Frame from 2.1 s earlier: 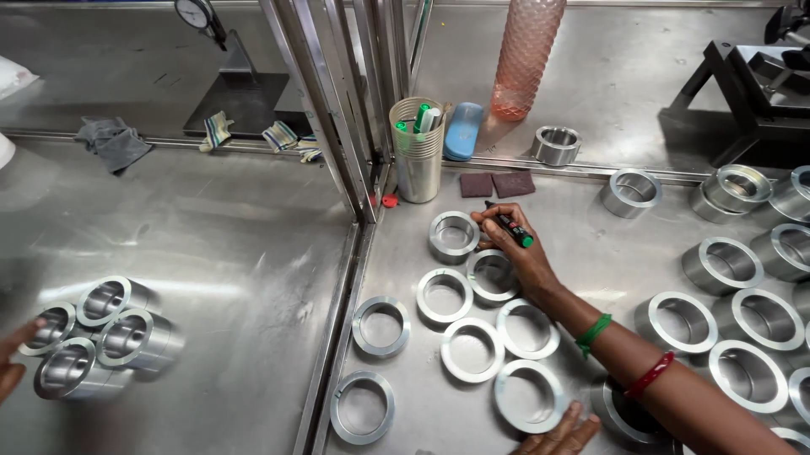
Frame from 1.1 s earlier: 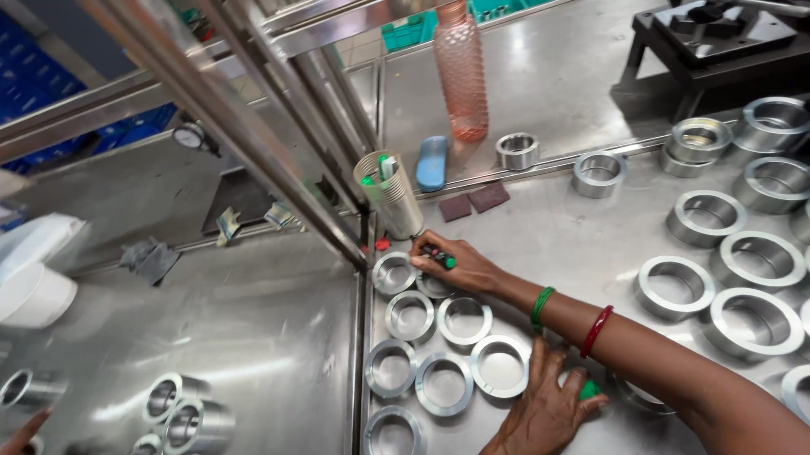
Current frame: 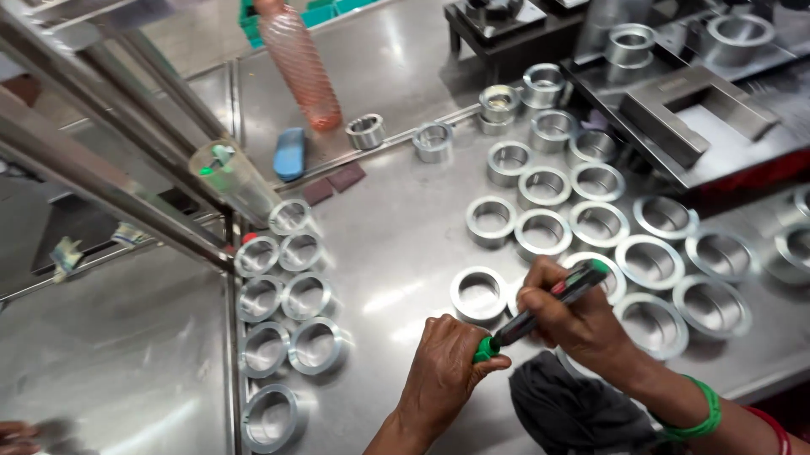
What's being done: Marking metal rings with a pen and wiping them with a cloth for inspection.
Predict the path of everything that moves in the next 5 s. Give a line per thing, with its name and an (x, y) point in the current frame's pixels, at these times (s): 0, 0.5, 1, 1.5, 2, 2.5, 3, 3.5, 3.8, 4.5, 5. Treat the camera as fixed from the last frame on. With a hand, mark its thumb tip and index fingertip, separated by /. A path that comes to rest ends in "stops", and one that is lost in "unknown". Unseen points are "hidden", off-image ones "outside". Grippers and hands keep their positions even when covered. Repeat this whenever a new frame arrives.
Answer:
black marker with green end: (551, 303) (528, 427) (504, 453) stops
green marker cap: (485, 349) (464, 429) hidden hidden hidden hidden hidden hidden hidden outside outside
dark grey cloth: (576, 407) (576, 407) (594, 415) (613, 386) (727, 421) (628, 297) (542, 314) (545, 359) (627, 338) (474, 342) (480, 366)
steel ring: (478, 294) (478, 294) (478, 294) (478, 294) (478, 294) (478, 294) (478, 294) (493, 301) (485, 302) (474, 376) (492, 389)
left hand: (513, 367)/(485, 347) (485, 445)/(475, 416) (549, 402)/(536, 367) (593, 368)/(580, 345) (570, 315)/(555, 310) (548, 312)/(531, 263) (472, 266)/(474, 253) (475, 296)/(474, 285) (504, 320)/(492, 311) (411, 334)/(444, 347) (436, 327)/(465, 332)
right hand: (537, 288)/(540, 308) (556, 424)/(542, 363) (589, 384)/(576, 371) (642, 345)/(621, 344) outside (597, 307)/(632, 310) (505, 334)/(532, 330) (526, 397)/(531, 393) (666, 318)/(651, 315) (466, 326)/(464, 354) (511, 318)/(485, 363)

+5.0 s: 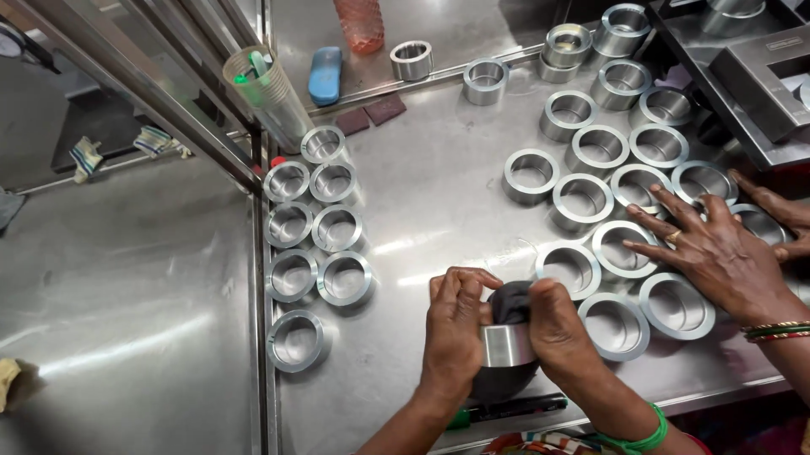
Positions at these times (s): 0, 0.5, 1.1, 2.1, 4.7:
dark grey cloth: (509, 322) (521, 316) (664, 318) (512, 296) hidden
steel ring: (508, 345) (467, 330) (464, 337) hidden (456, 362)
steel ring: (566, 270) (566, 270) (566, 270) (489, 327) (435, 299)
steel ring: (613, 326) (613, 326) (613, 326) (613, 326) (585, 333)
left hand: (470, 277)/(497, 285) (419, 276)/(489, 273) (512, 351)/(500, 310) (441, 257)/(471, 274) (598, 367)/(589, 352)
right hand: (550, 278)/(511, 319) (504, 361)/(504, 334) (712, 267)/(720, 284) (506, 268)/(498, 300) unknown

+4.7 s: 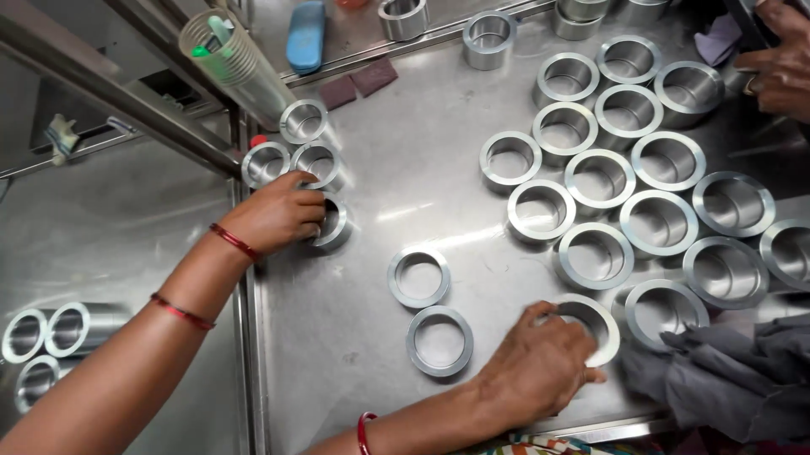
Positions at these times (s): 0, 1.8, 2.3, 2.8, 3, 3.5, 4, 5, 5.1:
dark grey cloth: hidden (617, 309) (632, 332) (645, 352) (654, 363) (446, 303) (497, 364) (531, 355) (525, 359)
steel ring: (582, 331) (386, 375) (356, 356) (372, 365) stops
steel ring: (510, 159) (510, 159) (510, 159) (507, 179) (487, 195) (479, 266) (465, 391) (505, 388) (504, 383)
left hand: (592, 375)/(584, 356) (354, 292)/(433, 327) (395, 345)/(375, 319) (500, 225)/(507, 190) (497, 226)/(499, 209) (421, 281)/(449, 285) (400, 316)/(448, 350) (482, 330)/(510, 332) (463, 307)/(503, 315)

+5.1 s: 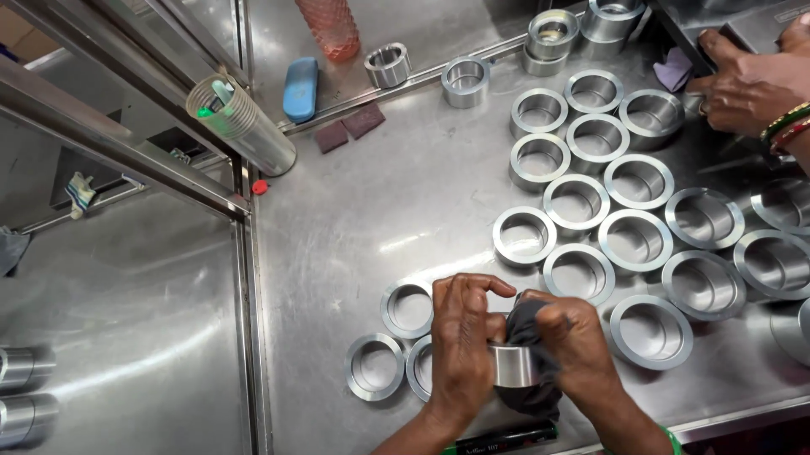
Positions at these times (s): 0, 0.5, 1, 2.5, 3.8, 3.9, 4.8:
dark grey cloth: (532, 348) (524, 307) (671, 305) (515, 318) (719, 348) (715, 350) (581, 357)
steel ring: (511, 365) (454, 316) (330, 276) (362, 309) stops
steel ring: (524, 235) (524, 235) (524, 235) (504, 371) (417, 235) (422, 243) (391, 255)
left hand: (466, 292)/(505, 302) (383, 239)/(451, 245) (359, 273)/(344, 284) (461, 306)/(483, 287) (437, 242)/(416, 208) (433, 250)/(420, 220) (500, 312)/(513, 319)
right hand: (550, 311)/(532, 334) (487, 350)/(497, 278) (652, 269)/(655, 259) (536, 288)/(509, 334) (759, 344)/(734, 342) outside/(765, 349) (498, 323)/(515, 295)

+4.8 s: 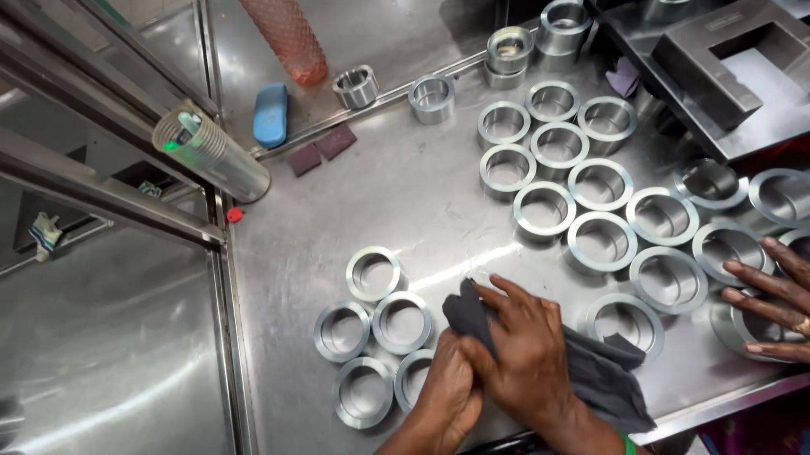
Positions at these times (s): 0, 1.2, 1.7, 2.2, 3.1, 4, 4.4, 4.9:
dark grey cloth: (557, 360) (483, 343) (575, 338) (699, 331) (490, 359) (550, 317) (678, 355) (639, 346)
steel ring: hidden (431, 340) (291, 272) (315, 284) stops
steel ring: (623, 329) (623, 329) (623, 329) (531, 363) (454, 416) (514, 329) (354, 253) (312, 243)
left hand: (478, 321)/(492, 326) (389, 300)/(426, 293) (310, 259)/(282, 253) (537, 413)/(539, 393) (412, 335)/(441, 317) (451, 243)/(504, 252) (348, 237)/(345, 238) (344, 250)/(319, 249)
right hand: (474, 333)/(489, 303) (581, 306)/(570, 292) unknown

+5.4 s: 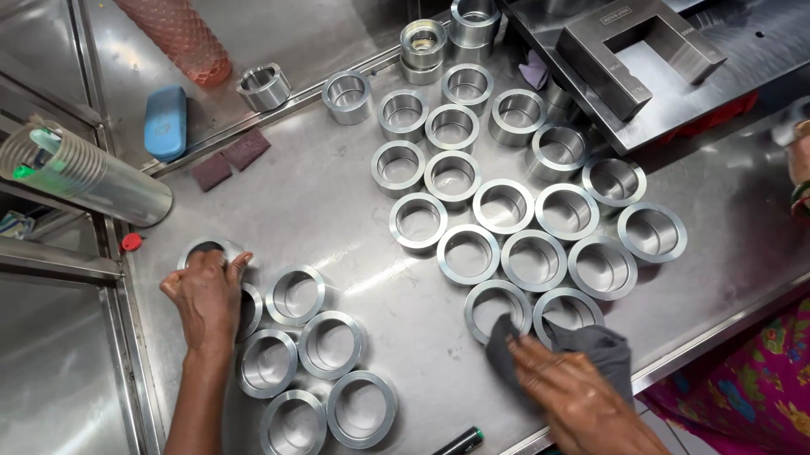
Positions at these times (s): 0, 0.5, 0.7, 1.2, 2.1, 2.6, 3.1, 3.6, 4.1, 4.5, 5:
black marker with green end: (458, 444) (458, 444) (458, 444) (458, 444) (458, 444) (458, 444) (444, 437) (408, 327) (185, 399) outside outside
green marker cap: outside outside outside outside outside outside outside (360, 401) outside outside outside
dark grey cloth: (570, 360) (582, 354) (564, 359) (435, 357) (483, 352) (412, 369) (412, 369) (412, 369) (412, 369) hidden hidden
steel ring: (361, 408) (361, 408) (361, 408) (361, 408) (361, 408) (361, 408) (361, 408) (361, 408) (361, 408) (362, 402) (379, 348)
steel ring: (330, 344) (330, 344) (330, 344) (330, 344) (330, 344) (330, 344) (330, 344) (330, 344) (330, 344) (318, 337) (359, 284)
steel ring: (267, 363) (267, 363) (267, 363) (267, 363) (267, 363) (267, 363) (267, 363) (267, 363) (267, 363) (261, 364) (310, 331)
steel ring: (208, 263) (222, 253) stops
steel ring: (496, 311) (485, 307) (489, 317) (426, 338) (357, 340) (203, 383) (209, 415) (208, 429) (208, 429) (208, 429) (203, 425)
left hand: (247, 258)/(225, 265) (503, 354)/(493, 334) (500, 334)/(487, 330) (375, 288)/(409, 289) (266, 280)/(344, 266) (231, 380)/(219, 373) (261, 417)/(256, 402) (319, 426)/(304, 376) (202, 442)/(200, 444) outside outside/(281, 437)
right hand: (554, 389)/(518, 360) (611, 307)/(603, 286) (557, 329)/(562, 299) (438, 281)/(429, 303) (502, 276)/(508, 287) (436, 413)/(441, 383) (447, 441)/(453, 427) (392, 305)/(400, 297) (336, 412)/(292, 355) (350, 390)/(274, 362) (363, 335)/(333, 317)

